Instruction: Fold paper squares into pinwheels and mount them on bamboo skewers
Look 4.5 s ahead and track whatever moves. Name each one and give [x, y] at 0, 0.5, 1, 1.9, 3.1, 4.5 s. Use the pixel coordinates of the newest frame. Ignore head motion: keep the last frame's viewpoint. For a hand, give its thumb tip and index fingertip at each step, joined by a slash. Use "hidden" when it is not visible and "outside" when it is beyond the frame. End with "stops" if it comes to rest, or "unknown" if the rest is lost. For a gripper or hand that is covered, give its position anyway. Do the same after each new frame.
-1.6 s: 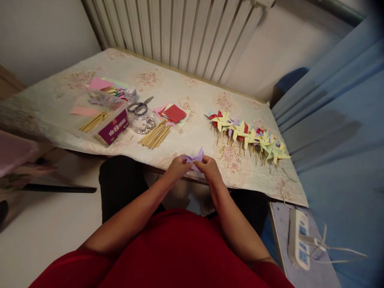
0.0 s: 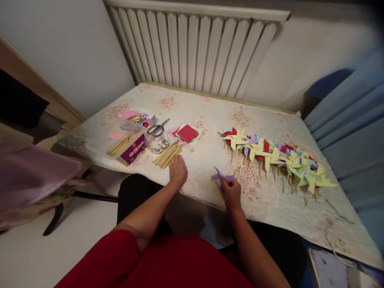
bamboo skewer: hidden hidden [186, 161] hidden [190, 161] [194, 167]
left hand: [180, 163]/[182, 159] [180, 161]/[182, 158] [186, 161]/[185, 162] [183, 167]/[186, 165] [194, 162]/[188, 162] [198, 168]/[194, 167]

